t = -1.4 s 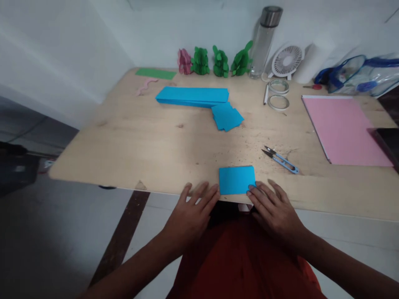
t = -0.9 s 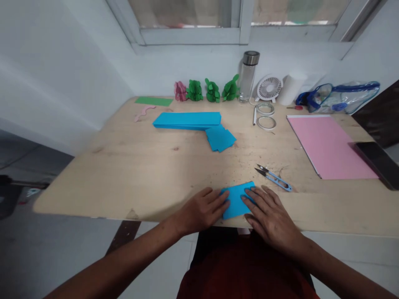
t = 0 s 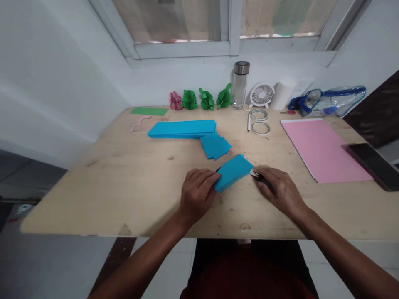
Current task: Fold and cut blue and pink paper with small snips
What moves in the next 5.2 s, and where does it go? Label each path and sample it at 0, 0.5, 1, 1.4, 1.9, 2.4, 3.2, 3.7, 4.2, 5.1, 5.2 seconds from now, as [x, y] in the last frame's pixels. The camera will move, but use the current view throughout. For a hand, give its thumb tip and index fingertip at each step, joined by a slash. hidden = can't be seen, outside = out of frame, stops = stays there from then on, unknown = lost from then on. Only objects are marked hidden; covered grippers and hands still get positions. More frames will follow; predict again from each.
small folded blue paper: [233, 172] [232, 175] [224, 167] [231, 172] [233, 172] [232, 173] [221, 172] [226, 175] [227, 175] [230, 176] [231, 176]
left hand: [214, 184]/[222, 178] [214, 184]/[221, 178] [202, 170]/[207, 169] [219, 176]/[224, 177] [221, 185]/[225, 162] [216, 176]/[221, 160] [212, 166]/[215, 161] [217, 167]/[219, 163] [221, 167]/[223, 162] [218, 153]/[221, 154] [218, 154]/[221, 155]
right hand: [260, 183]/[254, 169] [242, 162]/[236, 159] [252, 161]/[254, 163] [244, 156]/[246, 157] [243, 152]/[242, 150] [241, 154]/[240, 152] [241, 156]/[236, 155] [241, 167]/[234, 158] [237, 169]/[237, 173] [239, 174]/[243, 184] [239, 175]/[246, 185]

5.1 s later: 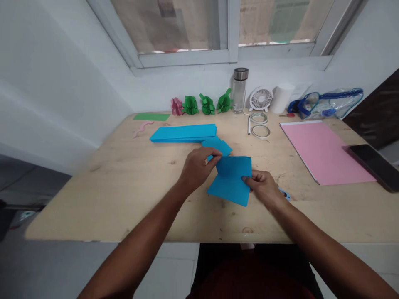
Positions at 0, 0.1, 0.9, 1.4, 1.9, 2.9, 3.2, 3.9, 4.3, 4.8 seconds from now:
small folded blue paper: [232, 179] [232, 179] [232, 178] [237, 185] [237, 176] [240, 174] [245, 180] stops
small light-blue snips with black blades: [281, 191] [281, 191] [281, 191] [281, 191] [281, 191] [281, 191] [272, 185] [280, 189] [275, 203] [274, 201]
left hand: [219, 156]/[223, 157] [220, 157]/[222, 158] [180, 211]/[185, 198] [243, 166]/[243, 169] [221, 157]/[223, 152] [244, 181]/[248, 178] [247, 185]/[249, 187] [249, 191]/[252, 187] [248, 190]/[251, 186] [255, 195]/[252, 186]
right hand: [240, 177]/[245, 187] [240, 178]/[248, 188] [243, 178]/[245, 187] [246, 179]/[247, 187] [251, 174]/[241, 173] [253, 181]/[245, 169] [273, 192]/[269, 179] [282, 196]/[284, 202] [276, 206]/[281, 214] [273, 199]/[277, 210]

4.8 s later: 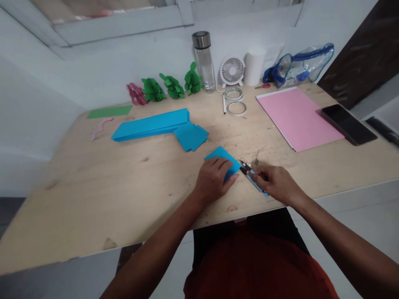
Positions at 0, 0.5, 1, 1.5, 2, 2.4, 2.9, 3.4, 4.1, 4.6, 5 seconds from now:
small light-blue snips with black blades: [253, 177] [252, 172] [250, 171] [250, 169] stops
left hand: [235, 175]/[232, 166] [232, 171]/[229, 154] [236, 176]/[229, 155] [235, 176]/[230, 155] [236, 175]/[236, 156] [236, 176]/[232, 155] [235, 176]/[232, 156] unknown
right hand: [253, 175]/[258, 184] [254, 172]/[255, 175] [248, 175]/[248, 164] [249, 173]/[249, 162] [249, 172]/[250, 163] stops

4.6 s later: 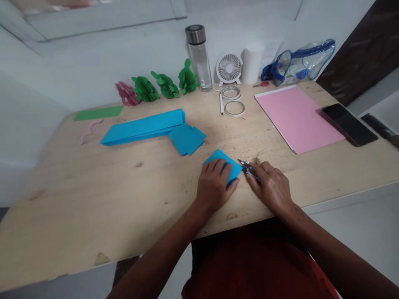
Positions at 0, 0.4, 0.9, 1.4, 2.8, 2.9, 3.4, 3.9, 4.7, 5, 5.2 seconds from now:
small light-blue snips with black blades: [251, 171] [250, 171] [252, 172] [251, 171] [247, 165] [247, 166] [243, 162] [245, 163] [247, 154] [251, 158] [248, 159]
left hand: [236, 180]/[231, 167] [232, 171]/[229, 175] [232, 169]/[227, 173] [235, 173]/[229, 175] [228, 179]/[234, 171] [228, 180]/[234, 170] [229, 180]/[234, 171] [233, 179]/[227, 159] [237, 182]/[229, 159] [224, 185]/[220, 164] [213, 182]/[218, 167]
right hand: [249, 174]/[250, 165] [249, 174]/[250, 166] [251, 174]/[250, 167] [249, 173]/[249, 166] [246, 170]/[246, 161] [246, 170]/[246, 161] [244, 167]/[243, 157] [245, 168]/[243, 157] [250, 162]/[248, 151] [253, 165]/[251, 154] [250, 165]/[245, 159]

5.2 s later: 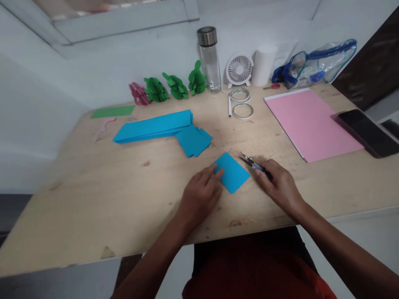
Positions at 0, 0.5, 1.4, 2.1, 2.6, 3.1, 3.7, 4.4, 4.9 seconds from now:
small folded blue paper: [231, 172] [231, 172] [231, 179] stops
small light-blue snips with black blades: [255, 165] [246, 163] [264, 162] [254, 181] [252, 179] [248, 176] [246, 172] [253, 171] [247, 173]
left hand: [218, 187]/[223, 171] [224, 184]/[231, 180] [224, 178]/[224, 182] [219, 174]/[216, 183] [236, 205]/[226, 174] unknown
right hand: [257, 171]/[252, 165] [247, 167]/[243, 161] [265, 167]/[260, 159] [253, 186]/[251, 176] [251, 184]/[250, 173] [250, 182]/[245, 170] [247, 178]/[245, 167] [256, 179]/[253, 168] [248, 182]/[244, 171]

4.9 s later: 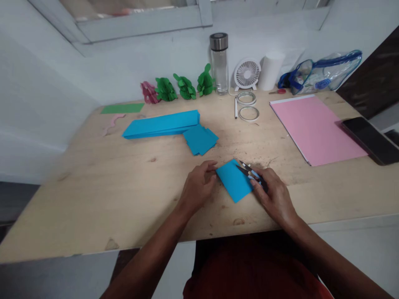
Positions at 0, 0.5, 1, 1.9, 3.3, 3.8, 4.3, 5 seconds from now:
small light-blue snips with black blades: [252, 173] [252, 174] [252, 174] [252, 174] [269, 175] [258, 181] [256, 177] [253, 173]
left hand: [214, 174]/[217, 163] [217, 176]/[221, 163] [217, 176]/[223, 162] [218, 173]/[215, 159] [233, 175]/[234, 174] [233, 178]/[234, 174] [229, 194]/[236, 171] [238, 199]/[240, 173]
right hand: [253, 181]/[250, 171] [253, 183]/[251, 173] [253, 183]/[251, 173] [253, 183]/[250, 173] [270, 183]/[266, 173] [259, 184]/[256, 174] [259, 185]/[255, 172] [256, 182]/[252, 169]

